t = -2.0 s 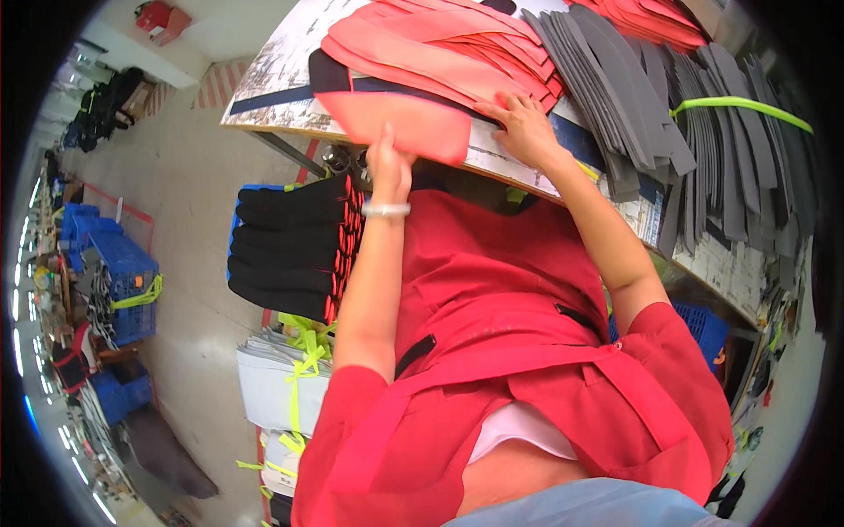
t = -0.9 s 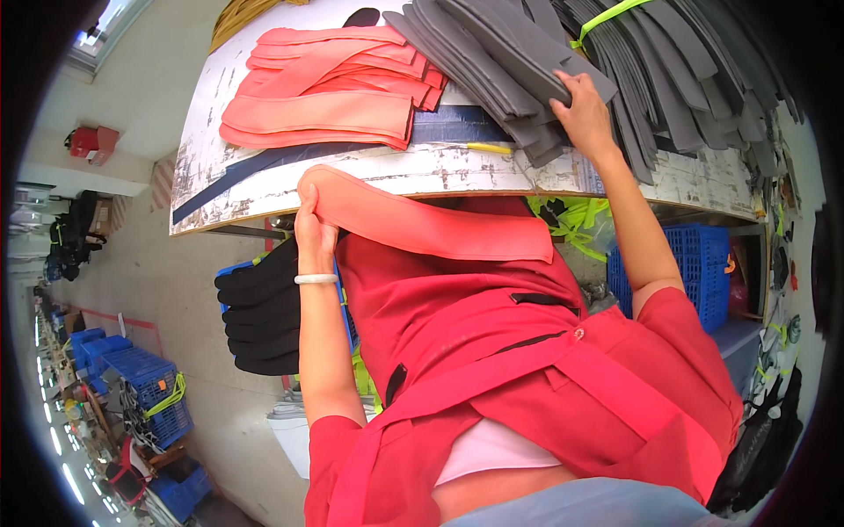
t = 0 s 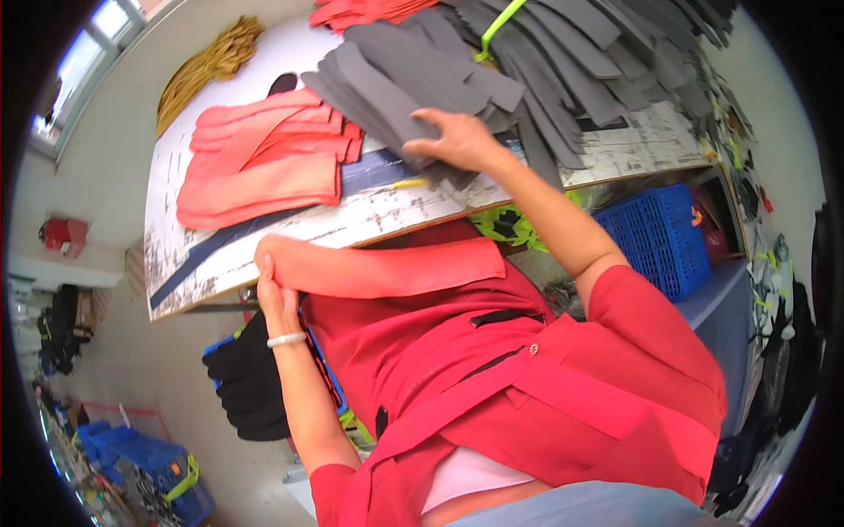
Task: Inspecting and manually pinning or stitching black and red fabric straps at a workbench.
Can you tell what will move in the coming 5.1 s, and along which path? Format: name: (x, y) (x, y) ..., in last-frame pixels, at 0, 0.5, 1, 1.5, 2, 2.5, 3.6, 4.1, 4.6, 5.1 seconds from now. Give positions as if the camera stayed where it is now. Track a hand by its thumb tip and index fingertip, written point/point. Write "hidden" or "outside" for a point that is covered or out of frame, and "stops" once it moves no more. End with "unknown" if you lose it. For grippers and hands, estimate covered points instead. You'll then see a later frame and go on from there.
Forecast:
red and black fabric strap sleeve: (380, 274) (382, 273) (381, 272) (407, 251) (388, 272) (389, 277) (393, 283) (395, 282) (403, 283) (411, 263)
gray foam strip: hidden (395, 88) (313, 235) (356, 279) (352, 305) (356, 311) (385, 331) (396, 330) (440, 283) (450, 281)
left hand: (266, 255)/(275, 243) (267, 255)/(278, 246) (263, 250)/(273, 235) (282, 267)/(290, 251) (265, 311)/(285, 295) (271, 321)/(292, 297) (333, 336)/(341, 322) (335, 340)/(346, 326) (331, 341)/(340, 337) (351, 307)/(348, 305)
right hand: (415, 144)/(424, 112) (414, 136)/(406, 94) (439, 247)/(401, 205) (332, 278)/(337, 255) (310, 300)/(320, 289) (313, 300)/(326, 292) (337, 346)/(344, 328) (348, 350)/(348, 322) (356, 315)/(353, 301) (358, 308)/(358, 288)

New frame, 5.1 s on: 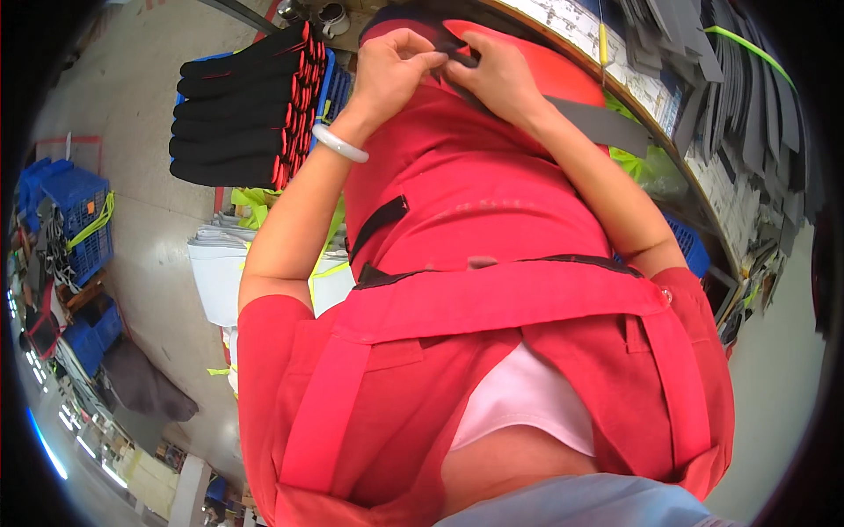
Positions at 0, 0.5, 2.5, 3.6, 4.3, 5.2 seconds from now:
red and black fabric strap sleeve: (547, 70) (435, 9) (381, 8) (369, 6) (358, 12) (370, 6)
gray foam strip: (567, 119) (505, 93) (443, 71) (455, 84) (434, 82) (489, 117)
left hand: (443, 57)/(439, 54) (390, 36)/(418, 15) (433, 22)/(436, 21) (427, 20)/(432, 25) (409, 24)/(416, 21) (424, 20)/(426, 17)
right hand: (448, 65)/(460, 48) (443, 27)/(438, 23) (445, 80)/(426, 53) (463, 83)/(439, 57) (446, 89)/(425, 65) (441, 78)/(423, 57)

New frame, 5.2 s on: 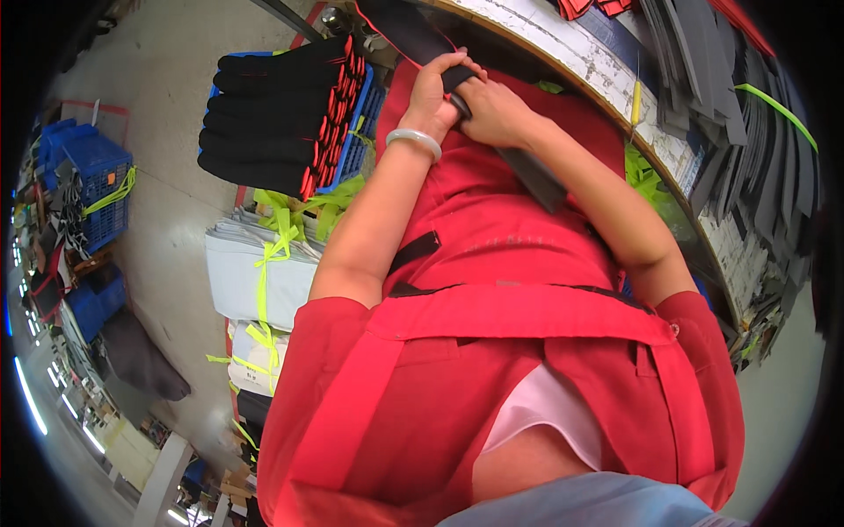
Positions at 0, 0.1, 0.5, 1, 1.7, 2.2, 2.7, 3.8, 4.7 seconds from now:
red and black fabric strap sleeve: (411, 33) (395, 37) (406, 39) (400, 35) (403, 41) (387, 49) (387, 51) (377, 49) (405, 19)
gray foam strip: (514, 161) (473, 137) (469, 123) (457, 99) (456, 98) (450, 118) (457, 126) (436, 102) hidden
left hand: (463, 54)/(465, 51) (441, 61)/(448, 55) (441, 52)/(454, 53) (452, 46)/(463, 44) (455, 50)/(469, 55) (422, 48)/(435, 46) (419, 46)/(440, 43) (424, 51)/(435, 52) (473, 176)/(495, 163)
right hand: (472, 116)/(457, 92) (469, 137)/(445, 104) (473, 130)/(459, 107) (473, 115)/(448, 81) (463, 110)/(443, 79) (466, 144)/(433, 96) (490, 142)/(445, 96) (453, 95)/(448, 91) (412, 66)/(370, 62)

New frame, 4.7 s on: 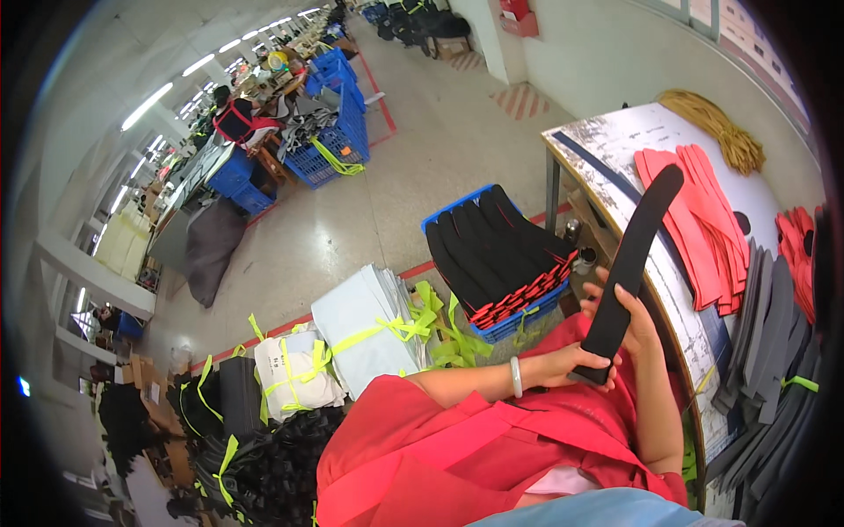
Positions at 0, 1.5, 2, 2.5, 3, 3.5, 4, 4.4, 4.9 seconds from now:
red and black fabric strap sleeve: (630, 263) (568, 227) (576, 245) (571, 243) (582, 253) (578, 291) (567, 284) (555, 287) (555, 338)
left hand: (608, 358)/(618, 361) (596, 263)/(600, 266) (619, 290)/(616, 283) (604, 281)/(601, 276) (610, 293)/(607, 284) (573, 243)/(573, 242) (556, 196)/(555, 199) (606, 276)/(605, 268) (612, 324)/(605, 323)
right hand: (619, 287)/(600, 273) (611, 316)/(609, 281) (636, 303)/(633, 285) (609, 331)/(604, 332) (615, 309)/(611, 321) (611, 342)/(617, 350) (603, 358)/(608, 361) (639, 243)/(632, 238) (629, 295)/(620, 302)

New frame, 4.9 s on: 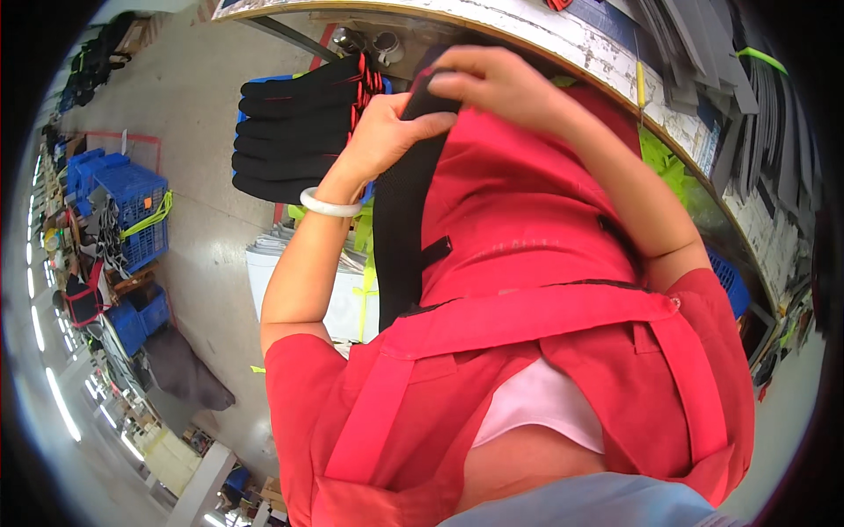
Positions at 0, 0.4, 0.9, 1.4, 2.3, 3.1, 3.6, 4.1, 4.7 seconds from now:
red and black fabric strap sleeve: (400, 204) (407, 209) (418, 188) (408, 198) (410, 240) (422, 254) (421, 263) (412, 239) (412, 224)
yellow-handled awl: (641, 82) (641, 82) hidden hidden (518, 163) (517, 178) (508, 181) (498, 181) (485, 163)
left hand: (452, 120)/(445, 123) (461, 130)/(464, 134) (467, 117)/(472, 111) (444, 109)/(450, 105) (471, 179)/(478, 163) (495, 202)/(500, 187) (498, 204)/(502, 192) (459, 181)/(466, 169) (441, 161)/(451, 149)
right hand: (439, 71)/(439, 84) (435, 96)/(450, 110) (599, 40)/(606, 46) (615, 54)/(625, 40) (508, 167)/(502, 161) (518, 181)/(524, 179) (503, 179)/(514, 203) (494, 181)/(499, 191) (483, 157)/(481, 176)

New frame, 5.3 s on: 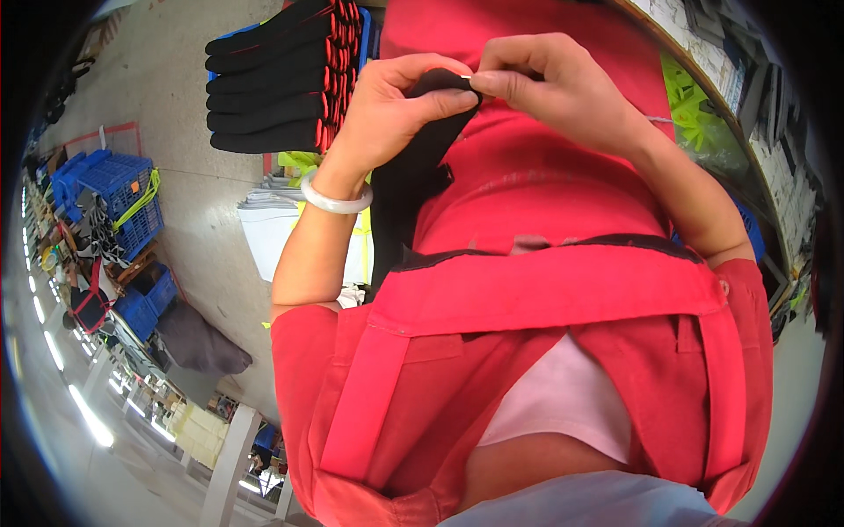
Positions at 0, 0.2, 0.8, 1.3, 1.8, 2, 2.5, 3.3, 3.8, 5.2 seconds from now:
red and black fabric strap sleeve: (402, 182) (404, 167) (397, 160) (398, 153) (385, 154) (396, 157) (407, 140) (385, 128) (274, 37) (343, 8)
yellow-handled awl: (488, 79) (481, 66) (466, 75) (463, 73) (466, 49) (470, 53) outside stops
left hand: (466, 100)/(475, 79) (446, 87)/(454, 73) (427, 75)/(437, 63) (419, 75)/(429, 58) (415, 63)/(423, 45) (439, 69)/(446, 46) (470, 44)/outside (425, 47)/(418, 31) outside outside
right hand: (478, 81)/(485, 91) (481, 51)/(484, 85) (458, 74)/(458, 90) (458, 75)/(460, 105) (459, 44)/(468, 70) (467, 49)/(471, 72) outside (462, 5)/(462, 6) (454, 5)/(462, 16) (462, 4)/(477, 15)

